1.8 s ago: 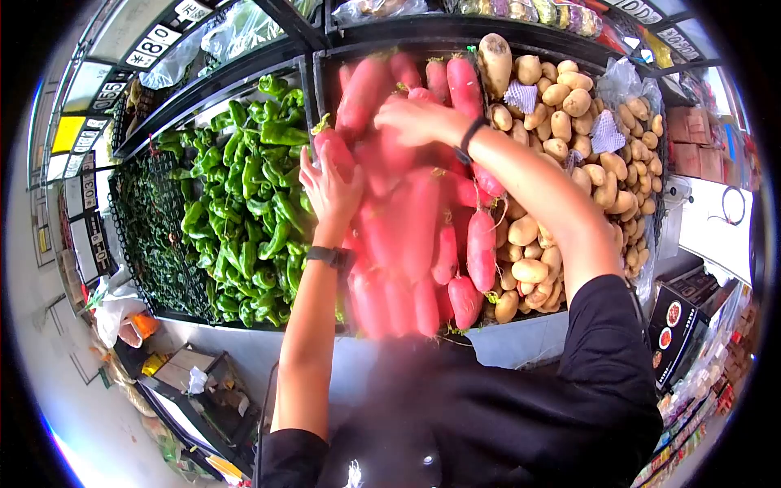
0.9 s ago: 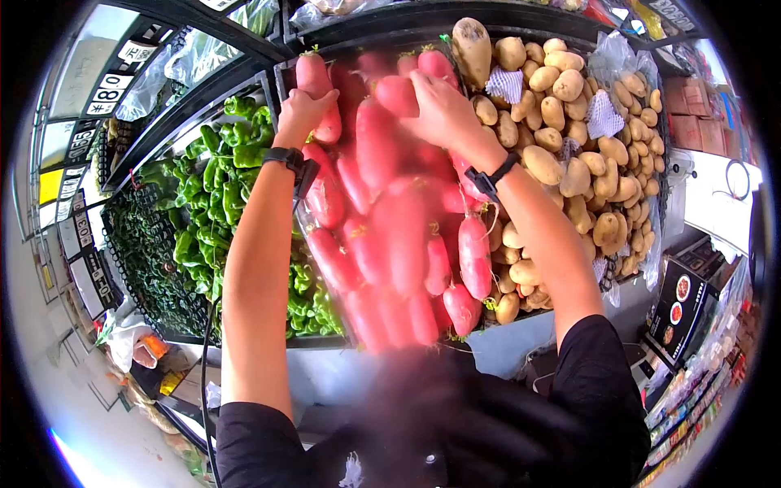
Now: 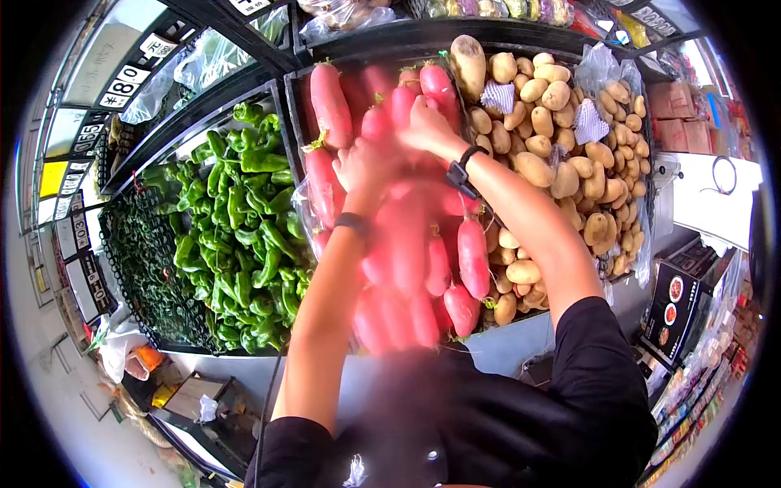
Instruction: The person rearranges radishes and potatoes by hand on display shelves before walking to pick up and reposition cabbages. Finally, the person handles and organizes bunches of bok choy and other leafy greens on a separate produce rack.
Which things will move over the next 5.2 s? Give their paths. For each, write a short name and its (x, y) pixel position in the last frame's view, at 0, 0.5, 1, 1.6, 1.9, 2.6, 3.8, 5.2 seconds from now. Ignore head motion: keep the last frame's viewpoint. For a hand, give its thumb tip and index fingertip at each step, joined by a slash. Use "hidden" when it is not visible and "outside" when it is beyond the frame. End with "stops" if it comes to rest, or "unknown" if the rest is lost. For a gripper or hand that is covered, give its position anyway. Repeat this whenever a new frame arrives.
thick red radish: (376, 139) (379, 133) (372, 107) stops
slender red radish: (404, 112) (400, 90) stops
large red radish: hidden hidden hidden (405, 223) (390, 195) (382, 186) (399, 187) (404, 202)
smooth red radish: hidden hidden hidden hidden (439, 195) (437, 173) (428, 190) hidden
left hand: (401, 159)/(365, 148) (404, 152)/(360, 143) (383, 135)/(354, 119) (438, 228)/(396, 204) (407, 198)/(375, 197) (399, 182)/(353, 157) (422, 199)/(382, 167) (354, 395)/(354, 397)
right hand: (404, 129)/(422, 106) (428, 87)/(440, 70) (439, 124)/(449, 101) (443, 168)/(454, 155) (442, 162)/(454, 156) (450, 201)/(467, 188) (433, 196)/(442, 183) (519, 389)/(519, 386)

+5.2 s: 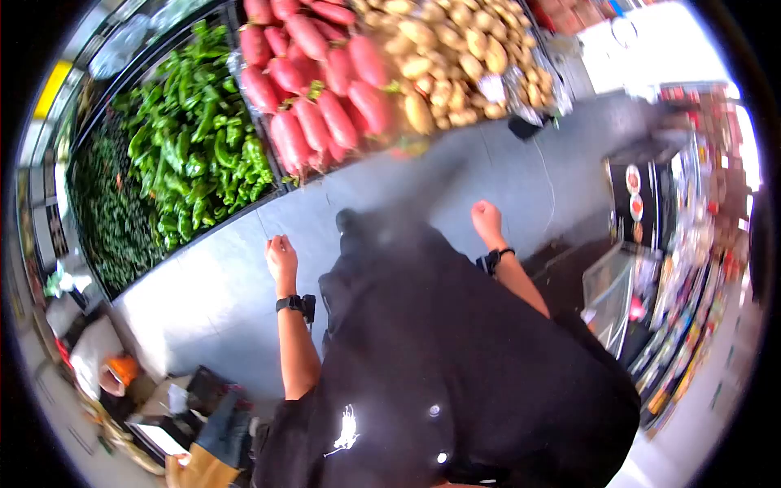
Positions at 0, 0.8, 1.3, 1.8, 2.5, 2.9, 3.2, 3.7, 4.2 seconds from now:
left hand: (284, 236)/(285, 244) (555, 122)/(565, 129) (608, 125)/(612, 127) (568, 80)/(558, 67) (533, 63)/(521, 66) (503, 56)/(484, 58) (510, 60)/(489, 67) (516, 87)/(497, 88) (503, 96)/(486, 92)
right hand: (474, 207)/(474, 208) (535, 287)/(532, 289) (610, 170)/(613, 148) (589, 83)/(573, 73) (520, 60)/(514, 58) (500, 55)/(496, 50) (507, 59)/(505, 61) (513, 80)/(512, 82) (495, 90)/(496, 92)

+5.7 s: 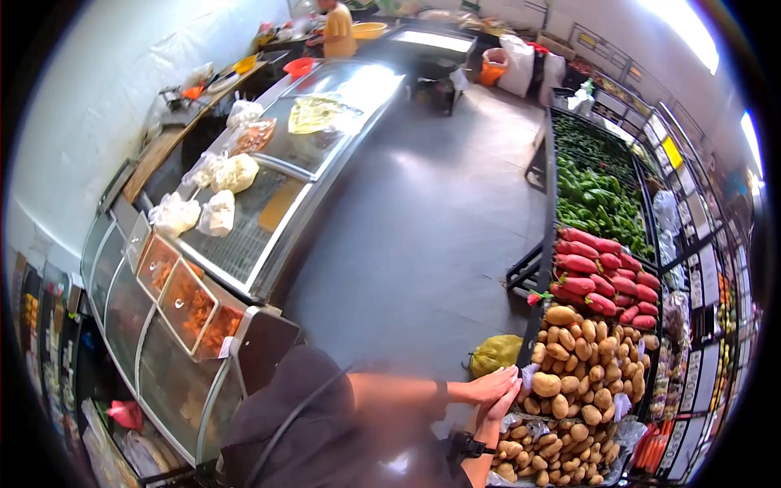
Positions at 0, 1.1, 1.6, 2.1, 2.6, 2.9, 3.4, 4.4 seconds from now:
left hand: (514, 385)/(516, 371) (522, 454)/(538, 449) (507, 454)/(506, 448) (555, 444)/(555, 443) (563, 339)/(560, 342) (567, 339)/(562, 340) (547, 377)/(547, 387) (611, 345)/(610, 343)

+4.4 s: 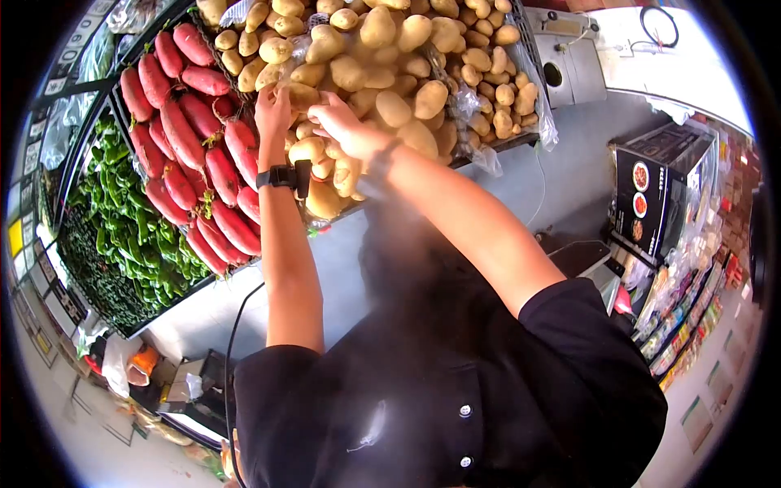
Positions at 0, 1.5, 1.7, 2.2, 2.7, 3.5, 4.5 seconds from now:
left hand: (283, 85)/(276, 83) (420, 194)/(413, 192) (444, 230)/(438, 222) (389, 309)/(378, 300) (298, 373)/(298, 369) (252, 408)/(246, 404) (204, 423)/(200, 421)
right hand: (307, 111)/(312, 100) (487, 170)/(488, 183) (499, 204)/(501, 201) (482, 236)/(482, 231) (335, 293)/(332, 290) (207, 349)/(206, 347) (190, 364)/(192, 367)

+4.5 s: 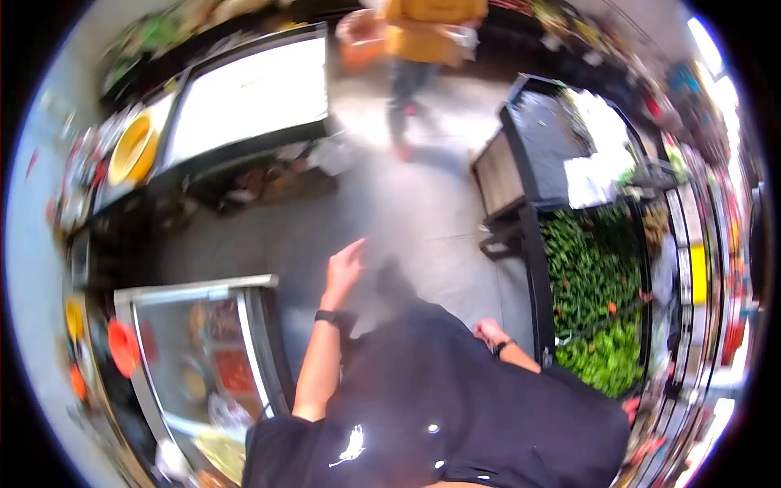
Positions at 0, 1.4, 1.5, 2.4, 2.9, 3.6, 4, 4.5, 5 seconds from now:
left hand: (356, 255)/(359, 238) outside outside outside outside unknown
right hand: (476, 324)/(475, 330) outside outside outside outside outside unknown

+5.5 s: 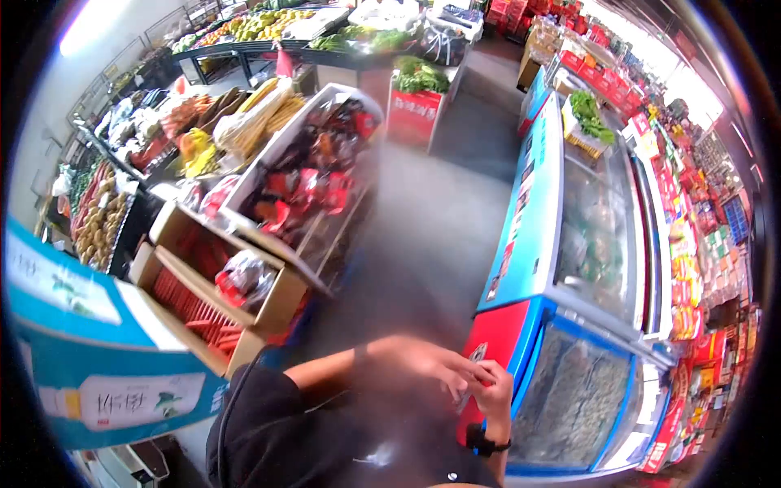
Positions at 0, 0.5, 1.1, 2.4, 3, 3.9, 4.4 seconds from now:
left hand: (460, 398)/(485, 390) (504, 183)/(516, 190) (469, 54)/(474, 52) (283, 60)/(282, 64) (239, 43)/(238, 46) (184, 81)/(185, 82) (179, 78)/(180, 78)
right hand: (463, 378)/(472, 370) (508, 203)/(513, 197) (467, 68)/(468, 63) (294, 21)/(296, 21) (259, 28)/(261, 28) (239, 46)/(240, 46) (220, 55)/(221, 54)

